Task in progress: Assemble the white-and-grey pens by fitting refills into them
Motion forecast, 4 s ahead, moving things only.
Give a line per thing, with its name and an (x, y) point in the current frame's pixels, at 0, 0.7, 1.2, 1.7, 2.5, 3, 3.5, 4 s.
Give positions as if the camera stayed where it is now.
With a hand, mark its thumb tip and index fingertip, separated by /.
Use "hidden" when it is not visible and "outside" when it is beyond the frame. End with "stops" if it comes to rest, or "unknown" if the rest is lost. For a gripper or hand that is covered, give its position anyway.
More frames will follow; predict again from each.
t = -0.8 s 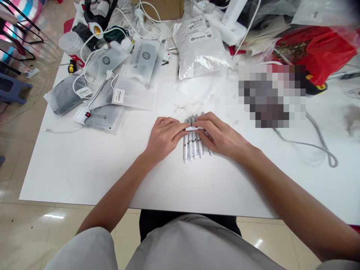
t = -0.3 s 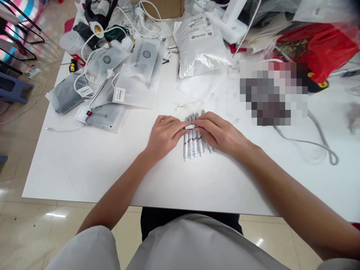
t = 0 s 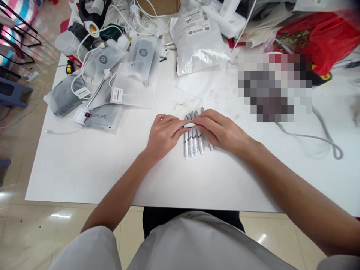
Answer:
white-and-grey pen: (190, 125) (191, 122) (190, 123) (191, 124) (192, 123) (193, 123) (193, 123) (197, 118)
left hand: (190, 128)/(189, 124) (186, 124)/(187, 123) (186, 124)/(187, 124) (187, 126)/(188, 124) (188, 125)/(187, 123) (187, 125)/(189, 124) (188, 125)/(188, 122) (184, 120)/(184, 119)
right hand: (199, 129)/(189, 125) (198, 128)/(192, 122) (197, 128)/(191, 124) (197, 129)/(192, 126) (198, 126)/(193, 122) (196, 127)/(193, 124) (197, 127)/(194, 125) (200, 122)/(196, 120)

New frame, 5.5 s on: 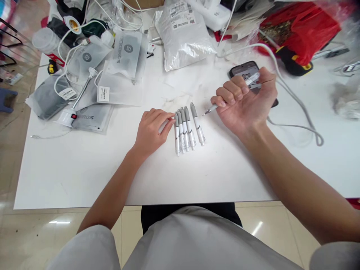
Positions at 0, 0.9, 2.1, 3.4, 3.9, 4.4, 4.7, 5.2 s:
white-and-grey pen: (231, 94) (204, 109) (160, 119) (165, 131) (166, 134) stops
white-and-grey pen: (177, 134) (177, 134) (177, 134) (192, 110) (186, 119) stops
left hand: (174, 120)/(174, 120) (181, 126)/(181, 120) (161, 109)/(161, 93) (172, 117)/(168, 106) (172, 117)/(178, 108) (173, 118)/(166, 115) (178, 124)/(172, 105) (182, 125)/(180, 115)
right hand: (273, 70)/(235, 99) (240, 79)/(208, 116) (173, 151)/(168, 132) (190, 122)/(187, 116) (186, 123)/(187, 125) stops

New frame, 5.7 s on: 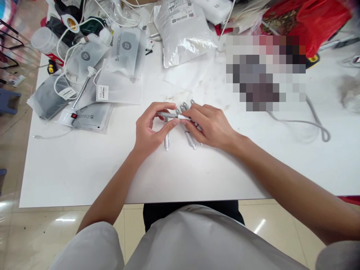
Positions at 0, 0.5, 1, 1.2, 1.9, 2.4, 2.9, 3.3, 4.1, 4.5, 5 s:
white-and-grey pen: (182, 117) (179, 120) (183, 115) (184, 113) (186, 106) (186, 106) (186, 106) (183, 113) (180, 115) (181, 116) (179, 119)
left hand: (181, 120)/(176, 114) (176, 117)/(175, 125) (179, 121)/(178, 117) (175, 118)/(179, 114) (172, 114)/(173, 112) (172, 114)/(173, 113) (171, 112)/(172, 112) (176, 117)/(177, 114) (178, 119)/(175, 116) stops
right hand: (183, 122)/(181, 118) (182, 123)/(179, 118) (186, 117)/(182, 114) (186, 116)/(180, 111) (195, 107)/(184, 104) (192, 111)/(182, 105) (192, 110)/(188, 101) (186, 118)/(178, 112) (186, 117)/(178, 113) (185, 122)/(178, 114) (184, 124)/(177, 118)

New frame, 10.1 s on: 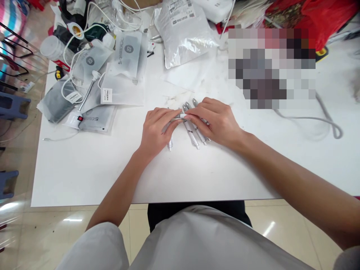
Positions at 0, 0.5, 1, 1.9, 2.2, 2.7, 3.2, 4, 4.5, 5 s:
white-and-grey pen: (184, 116) (185, 119) (185, 117) (191, 113) (193, 106) (199, 102) (205, 96) (233, 100) stops
left hand: (179, 119)/(184, 113) (180, 120)/(185, 117) (175, 117)/(183, 114) (175, 116)/(180, 110) (176, 115)/(178, 111) (180, 119)/(182, 116) (182, 118)/(175, 120) stops
right hand: (188, 118)/(186, 119) (188, 117)/(188, 123) (188, 118)/(186, 119) (187, 117)/(190, 112) (193, 110)/(194, 101) (199, 99)/(195, 101) (214, 87)/(206, 95) (252, 67)/(247, 94) (250, 72)/(247, 94) (254, 65)/(246, 94)

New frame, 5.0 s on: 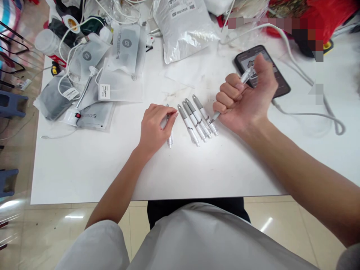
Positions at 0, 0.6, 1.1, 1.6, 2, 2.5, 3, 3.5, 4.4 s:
white-and-grey pen: (169, 128) (169, 128) (169, 128) (169, 128) (169, 128) (169, 128) (169, 128) (167, 127) (160, 114)
white-and-grey pen: (232, 95) (229, 97) (227, 99) (227, 98) (226, 98) (214, 90) (195, 106) (206, 113) (208, 114)
left hand: (176, 114)/(177, 117) (176, 114)/(177, 117) (176, 114)/(177, 117) (177, 114)/(178, 117) (177, 114)/(178, 117) (174, 113)/(173, 110) (173, 113)/(173, 109) (171, 115)/(171, 108) (169, 106)/(169, 102)
right hand: (256, 58)/(247, 89) (250, 57)/(242, 88) (245, 62)/(240, 92) (250, 57)/(240, 91) (248, 56)/(238, 91) (251, 45)/(215, 85) (186, 117)/(188, 114) (202, 115)/(196, 109) (204, 115)/(196, 107)

